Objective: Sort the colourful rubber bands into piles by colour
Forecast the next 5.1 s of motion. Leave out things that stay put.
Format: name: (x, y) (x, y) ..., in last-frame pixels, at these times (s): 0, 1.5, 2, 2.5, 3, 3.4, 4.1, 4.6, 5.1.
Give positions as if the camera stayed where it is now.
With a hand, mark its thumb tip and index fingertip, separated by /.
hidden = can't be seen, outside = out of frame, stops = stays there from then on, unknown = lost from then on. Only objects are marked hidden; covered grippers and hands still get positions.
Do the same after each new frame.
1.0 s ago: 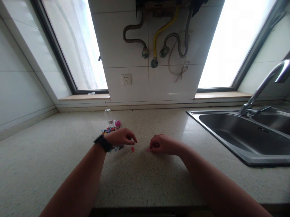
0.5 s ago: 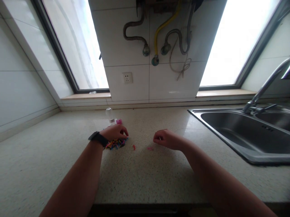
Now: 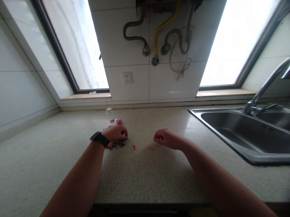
blue rubber band: hidden (142, 133) (164, 146) (167, 148) stops
left hand: (127, 138)/(126, 138) (144, 134)/(143, 134) (163, 148)/(163, 147) (161, 146)/(161, 146) (134, 130)/(132, 131) (127, 138)/(126, 136) (127, 139)/(127, 139) (124, 135)/(125, 134) (125, 134)/(124, 132)
right hand: (155, 140)/(156, 142) (162, 127)/(161, 129) (163, 127)/(162, 129) (162, 129)/(162, 131) (162, 133)/(161, 135) stops

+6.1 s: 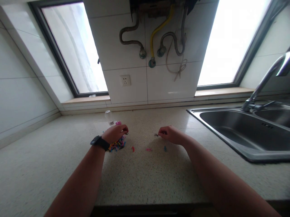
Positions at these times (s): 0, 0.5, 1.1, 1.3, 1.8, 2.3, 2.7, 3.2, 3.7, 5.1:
black rubber band: (127, 134) (147, 136) (153, 132) (156, 131) (156, 135) stops
left hand: (127, 132)/(128, 133) (146, 136)/(146, 136) (146, 136)/(146, 135) (142, 135)/(143, 136) (140, 135)/(139, 136) (129, 128)/(130, 129) (122, 130)/(123, 130) (124, 137)/(123, 137) (123, 136)/(123, 137) (130, 131)/(131, 131)
right hand: (160, 135)/(160, 137) (153, 137)/(152, 135) (154, 133)/(154, 134) (158, 131)/(157, 132) (159, 133)/(158, 134) stops

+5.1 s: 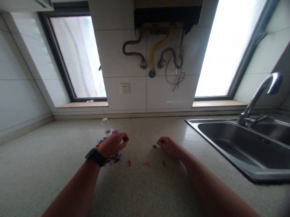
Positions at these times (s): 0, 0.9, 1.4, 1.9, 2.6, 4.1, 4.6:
pink rubber band: (127, 142) (147, 163) stops
left hand: (127, 142)/(127, 142) (149, 165)/(147, 164) (147, 164)/(147, 164) (139, 150)/(139, 150) (121, 134)/(122, 135) (123, 136)/(123, 137) (123, 137)/(124, 137)
right hand: (159, 143)/(158, 145) (158, 143)/(157, 145) (158, 143)/(158, 145) (158, 143)/(157, 145) (136, 148)/(134, 147) (165, 159)/(164, 159) (165, 159)/(163, 158)

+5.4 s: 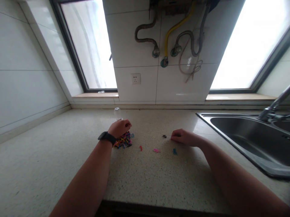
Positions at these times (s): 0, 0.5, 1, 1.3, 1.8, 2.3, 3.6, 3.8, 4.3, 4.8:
red rubber band: hidden hidden hidden hidden (127, 129) (127, 128) (141, 147) stops
left hand: (131, 125)/(130, 126) (127, 130)/(128, 130) (128, 130)/(128, 131) (128, 131)/(127, 131) (128, 129)/(127, 129) (128, 128)/(127, 129) (141, 146)/(142, 145) (139, 146)/(141, 144) (140, 145)/(142, 145) (141, 130)/(142, 130)

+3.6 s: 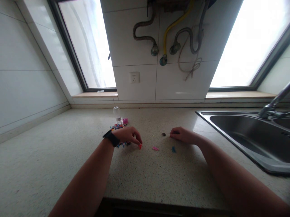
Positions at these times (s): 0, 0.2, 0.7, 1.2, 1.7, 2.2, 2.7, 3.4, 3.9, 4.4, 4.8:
yellow rubber band: hidden hidden hidden hidden hidden hidden hidden (126, 134) (131, 132) (139, 129) (160, 130)
left hand: (140, 145)/(141, 144) (138, 144)/(140, 143) (139, 143)/(141, 144) (140, 129)/(141, 129) (132, 120)/(133, 119) (129, 118)/(130, 118) (129, 118)/(130, 118) (129, 119)/(130, 119) (130, 119)/(131, 119) (131, 121)/(132, 121) (137, 132)/(138, 132)
right hand: (170, 136)/(172, 138) (170, 136)/(172, 138) (171, 136)/(171, 138) (170, 136)/(172, 138) (151, 130)/(150, 131) (126, 140)/(130, 139) (127, 140)/(131, 138) (127, 137)/(128, 136) (132, 132)/(132, 133) (140, 125)/(140, 127) (160, 128)/(160, 130)

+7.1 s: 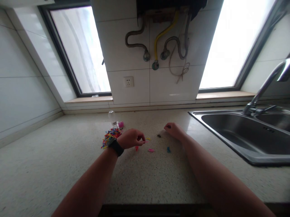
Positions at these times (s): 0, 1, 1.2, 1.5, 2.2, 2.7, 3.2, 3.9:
pink rubber band: (145, 143) (151, 150) stops
light blue rubber band: (133, 141) (133, 141) (133, 141) (133, 141) (137, 140) (169, 147) (172, 150) (172, 150)
left hand: (144, 143)/(143, 142) (147, 134)/(149, 136) (141, 126)/(144, 128) (130, 119)/(137, 124) (126, 118)/(133, 121) (131, 120)/(136, 124) (131, 120)/(135, 124) (124, 134)/(124, 132)
right hand: (165, 128)/(165, 129) (164, 127)/(164, 129) (157, 130)/(156, 131) (144, 143)/(136, 141) (147, 143)/(137, 142) (170, 147)/(169, 144) (168, 132)/(169, 133) (169, 128)/(169, 130)

